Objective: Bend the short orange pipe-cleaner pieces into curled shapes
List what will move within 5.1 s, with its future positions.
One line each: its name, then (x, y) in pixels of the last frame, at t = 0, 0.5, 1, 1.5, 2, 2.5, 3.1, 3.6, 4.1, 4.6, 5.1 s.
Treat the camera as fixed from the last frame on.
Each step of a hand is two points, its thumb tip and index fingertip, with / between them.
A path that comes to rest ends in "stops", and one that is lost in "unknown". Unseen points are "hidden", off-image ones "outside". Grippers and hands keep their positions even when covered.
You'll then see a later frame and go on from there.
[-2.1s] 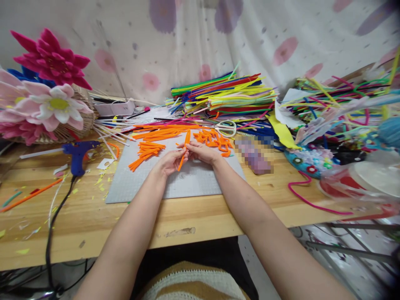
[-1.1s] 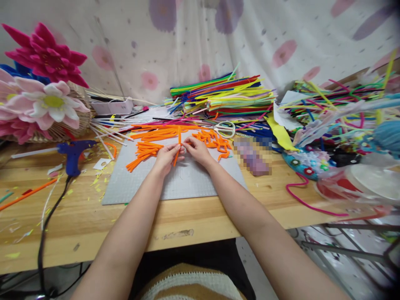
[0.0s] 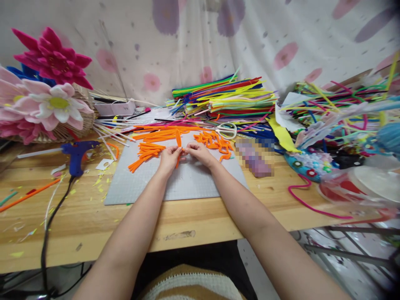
orange pipe-cleaner piece: (179, 147) (187, 147) (186, 148) (187, 155) (187, 153) (184, 150) (181, 150) (179, 149) (182, 151) (185, 149) (185, 149)
left hand: (184, 147)/(183, 149) (189, 151)/(185, 150) (190, 156)/(179, 146) (190, 155)/(184, 147) (187, 155)/(189, 152) (184, 150)/(184, 145) (183, 147)/(183, 147) (184, 146)/(179, 145) (186, 151)/(181, 146) (191, 159)/(181, 146) (185, 152)/(176, 144)
right hand: (184, 149)/(190, 154) (184, 148)/(185, 146) (184, 148)/(185, 147) (186, 153)/(186, 153) (187, 150)/(186, 148) stops

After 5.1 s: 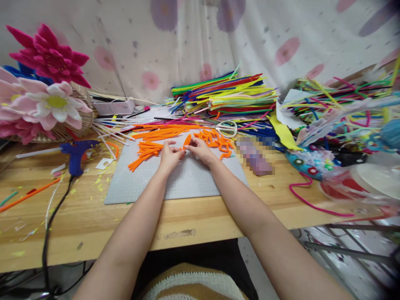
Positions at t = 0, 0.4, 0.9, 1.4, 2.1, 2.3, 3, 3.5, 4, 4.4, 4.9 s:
right hand: (184, 147)/(186, 146) (184, 148)/(184, 148) (180, 149)/(184, 148) (183, 150)/(182, 149) (189, 140)/(194, 141) (187, 141)/(192, 142) (184, 144)/(186, 142) (182, 148)/(184, 148) stops

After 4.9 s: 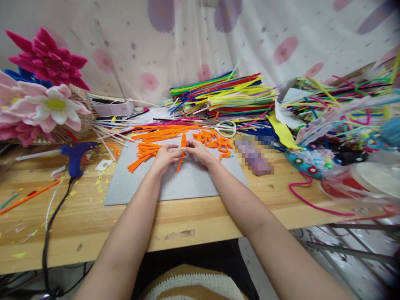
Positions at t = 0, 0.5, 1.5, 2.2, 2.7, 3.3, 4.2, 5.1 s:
left hand: (184, 153)/(178, 146) (183, 153)/(182, 147) (184, 151)/(183, 148) (178, 142)/(176, 144) (177, 141)/(174, 143) (182, 144)/(178, 147) stops
right hand: (181, 149)/(186, 150) (182, 150)/(184, 150) (182, 152)/(183, 152) (178, 150)/(182, 154) (178, 152)/(178, 156) (176, 155)/(177, 159) (180, 154)/(183, 159) (182, 147)/(180, 149)

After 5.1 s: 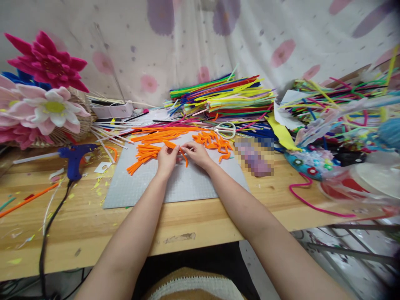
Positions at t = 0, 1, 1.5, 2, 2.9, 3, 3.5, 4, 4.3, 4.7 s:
orange pipe-cleaner piece: (177, 149) (179, 147) (180, 151) (181, 150) (196, 156) (196, 156) (196, 156) (192, 158) (190, 158) (186, 155)
left hand: (181, 145)/(177, 147) (177, 142)/(178, 145) (181, 146)/(179, 146) (181, 147)/(180, 147) (192, 156)/(192, 160) (192, 157)/(192, 161) (193, 153)/(192, 160) (186, 150)/(183, 154) (182, 148)/(178, 154) (180, 144)/(178, 147)
right hand: (182, 149)/(180, 151) (178, 152)/(178, 156) (179, 156)/(183, 160) (182, 152)/(183, 156) (193, 155)/(194, 157) (193, 156)/(194, 158) (194, 155)/(194, 157) (185, 153)/(187, 155) (182, 152)/(184, 155) (179, 147)/(181, 153)

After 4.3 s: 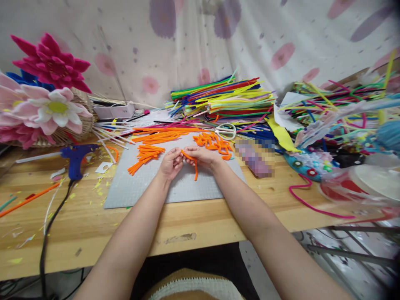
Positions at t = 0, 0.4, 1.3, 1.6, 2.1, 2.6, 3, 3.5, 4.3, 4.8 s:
orange pipe-cleaner piece: (191, 158) (187, 156) (181, 147) stops
left hand: (183, 149)/(179, 155) (181, 145)/(179, 148) (180, 148)/(178, 145) stops

